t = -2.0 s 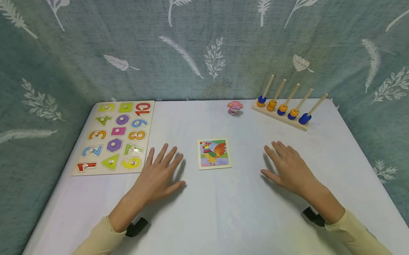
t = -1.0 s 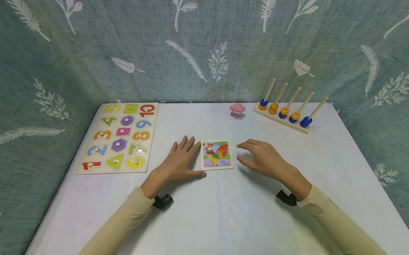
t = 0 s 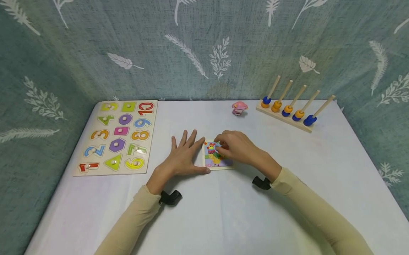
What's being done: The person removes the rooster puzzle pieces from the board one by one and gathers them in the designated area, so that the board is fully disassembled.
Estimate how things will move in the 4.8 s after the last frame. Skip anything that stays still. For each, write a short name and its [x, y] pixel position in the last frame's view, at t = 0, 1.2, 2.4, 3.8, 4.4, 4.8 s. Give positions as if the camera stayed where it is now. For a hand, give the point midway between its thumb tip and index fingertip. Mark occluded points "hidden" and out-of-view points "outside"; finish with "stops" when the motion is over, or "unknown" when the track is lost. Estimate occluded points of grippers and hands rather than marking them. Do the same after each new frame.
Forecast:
rooster head puzzle piece with sun: [210, 147] [211, 147] [210, 145] [209, 144] [214, 140] [221, 139]

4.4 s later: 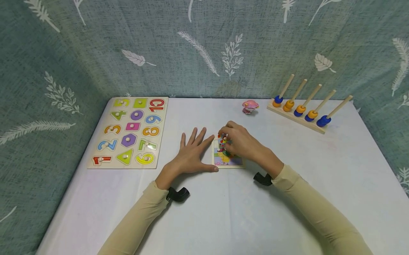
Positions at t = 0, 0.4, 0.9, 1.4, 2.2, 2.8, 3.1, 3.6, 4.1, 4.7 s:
rooster head puzzle piece with sun: [224, 139] [231, 137] [243, 136] [250, 136] [258, 142] stops
right hand: [217, 140] [223, 138] [235, 137] [242, 137] [253, 142] [253, 142] [253, 141] [245, 139] [229, 143] [212, 150]

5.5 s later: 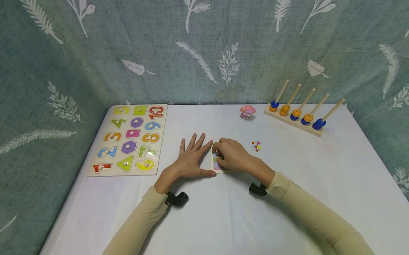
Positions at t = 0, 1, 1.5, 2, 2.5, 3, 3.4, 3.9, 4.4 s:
green rooster chest puzzle piece: [217, 157] [217, 156] [224, 152] [233, 152] [245, 152] [253, 154] [257, 155] [259, 156] [260, 157]
right hand: [210, 156] [209, 157] [214, 154] [223, 154] [233, 154] [242, 155] [247, 156] [249, 158] [249, 160]

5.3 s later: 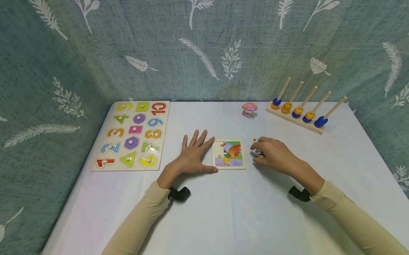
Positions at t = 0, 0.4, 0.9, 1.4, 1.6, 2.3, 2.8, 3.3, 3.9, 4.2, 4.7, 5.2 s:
right hand: [246, 156] [240, 152] [228, 154] [221, 155] [218, 157] [212, 161] stops

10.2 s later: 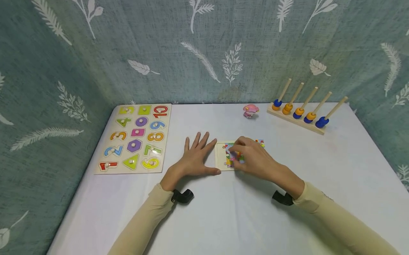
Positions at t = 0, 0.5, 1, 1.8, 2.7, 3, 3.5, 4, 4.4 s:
purple corner puzzle piece: [235, 159] [258, 164] [264, 172] [266, 172] [262, 170] hidden hidden hidden hidden
right hand: [226, 157] [249, 164] [258, 171] [258, 171] [220, 147] stops

